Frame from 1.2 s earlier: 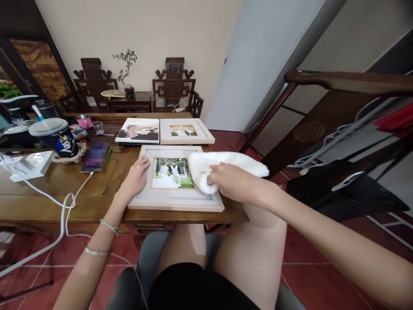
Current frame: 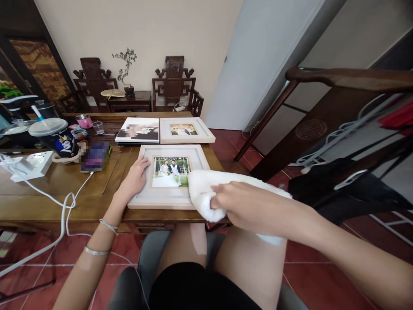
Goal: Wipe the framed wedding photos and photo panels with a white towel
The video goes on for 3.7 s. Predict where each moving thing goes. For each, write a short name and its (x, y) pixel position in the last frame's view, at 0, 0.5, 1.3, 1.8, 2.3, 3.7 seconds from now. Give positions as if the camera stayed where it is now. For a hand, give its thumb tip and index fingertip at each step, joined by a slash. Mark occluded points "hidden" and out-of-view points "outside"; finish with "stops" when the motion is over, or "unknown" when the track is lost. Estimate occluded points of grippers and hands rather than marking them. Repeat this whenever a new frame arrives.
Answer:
white towel: (227, 193) (204, 153) (197, 148) (206, 186) (191, 149) (174, 181)
right hand: (231, 205)/(227, 217) (196, 167)/(191, 170) (191, 161)/(183, 158) (200, 203)/(194, 209) (182, 164)/(175, 160) (175, 199)/(163, 205)

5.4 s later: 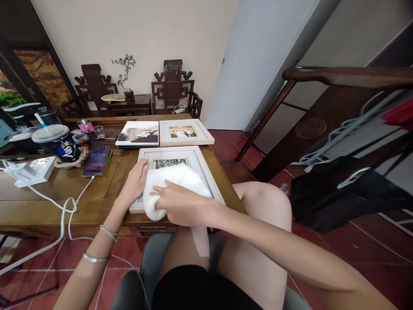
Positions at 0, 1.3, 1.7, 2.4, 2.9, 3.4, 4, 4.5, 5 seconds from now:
white towel: (173, 187) (156, 146) (175, 145) (217, 187) (195, 155) (184, 176) (190, 186) (179, 146) (190, 190)
left hand: (147, 167)/(151, 160) (150, 170)/(148, 155) (145, 176)/(152, 163) (145, 177)/(154, 166) (146, 174)/(153, 166) (146, 175)/(154, 166) (146, 175)/(154, 165) (147, 171)/(151, 160) (147, 171)/(151, 164)
right hand: (169, 207)/(164, 215) (154, 164)/(146, 162) (174, 157)/(168, 159) (216, 199)/(208, 207) (188, 169)/(182, 168) (181, 193)/(169, 191) (192, 204)/(181, 214) (174, 163)/(161, 159) (194, 207)/(184, 217)

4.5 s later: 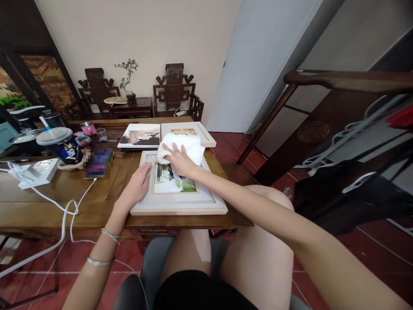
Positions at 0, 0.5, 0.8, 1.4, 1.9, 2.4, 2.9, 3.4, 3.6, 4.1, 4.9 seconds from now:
white towel: (181, 149) (192, 194) (206, 165) (212, 192) (210, 190) (212, 152) (181, 150) (230, 189) (214, 180) (209, 183) (183, 181)
right hand: (176, 165)/(162, 161) (197, 211)/(186, 221) (206, 178)/(194, 183) (207, 208)/(201, 216) (212, 212)/(203, 221) (205, 165)/(197, 165) (181, 160)/(174, 164) (223, 202)/(220, 213) (212, 190)/(202, 195) (204, 198)/(197, 203) (181, 200)/(168, 203)

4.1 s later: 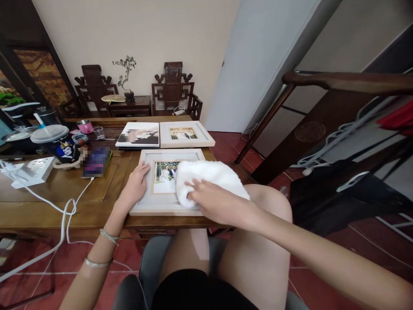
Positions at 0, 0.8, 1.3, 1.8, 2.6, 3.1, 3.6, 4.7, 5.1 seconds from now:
white towel: (209, 183) (182, 180) (167, 159) (190, 204) (164, 149) (188, 148) (231, 194) (193, 175) (189, 162)
left hand: (144, 176)/(153, 167) (146, 174)/(153, 167) (144, 166)/(143, 153) (151, 171)/(151, 165) (153, 172)/(148, 154) (146, 179)/(146, 157) (145, 181)/(154, 168) (144, 177)/(153, 167) (144, 177)/(154, 167)
right hand: (204, 198)/(196, 203) (180, 199)/(167, 202) (148, 172)/(148, 174) (184, 231)/(183, 237) (158, 161)/(149, 160) (186, 158)/(180, 161) (232, 206)/(225, 219) (194, 188)/(177, 187) (188, 177)/(172, 176)

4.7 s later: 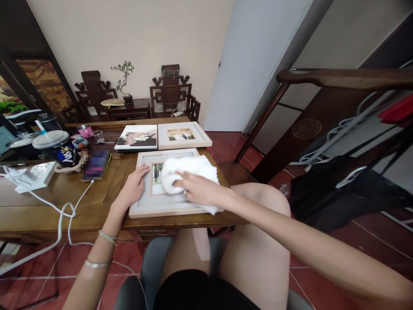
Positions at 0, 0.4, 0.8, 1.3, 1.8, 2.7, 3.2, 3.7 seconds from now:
white towel: (189, 176) (185, 163) (175, 182) (172, 168) (172, 171) (203, 163) (178, 173) (210, 154)
left hand: (142, 179)/(151, 169) (142, 178)/(152, 169) (141, 178)/(150, 166) (142, 179)/(149, 163) (142, 178)/(148, 163) (149, 176)/(150, 165) (145, 172)/(147, 161) (144, 172)/(134, 165)
right hand: (190, 188)/(174, 187) (185, 177)/(170, 177) (177, 202)/(161, 202) (174, 182)/(161, 186) (173, 186)/(158, 186) (208, 184)/(196, 194) (179, 199)/(170, 203) (222, 184)/(206, 191)

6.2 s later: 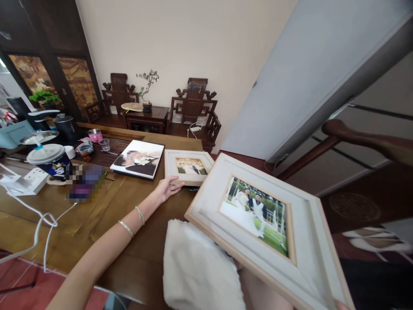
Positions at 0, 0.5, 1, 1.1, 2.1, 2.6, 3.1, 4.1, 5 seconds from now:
white towel: (200, 270) (200, 270) (200, 270) (200, 270) (200, 270) (200, 270) (197, 245) (197, 247) (138, 209)
framed wedding photo of couple on a green lawn: hidden hidden (217, 169) (208, 169) (186, 166) stops
framed wedding photo of couple under a golden arch: (191, 166) (193, 165) (156, 213) (150, 224) (140, 223) (131, 218) (133, 212) (152, 234) (149, 237)
left hand: (179, 177)/(176, 178) (168, 178)/(164, 180) (104, 233)/(88, 247) (93, 245)/(86, 253) (97, 239)/(97, 248) (78, 242)/(77, 238) (84, 234)/(86, 228) (118, 239)/(106, 242) (111, 239)/(128, 222)

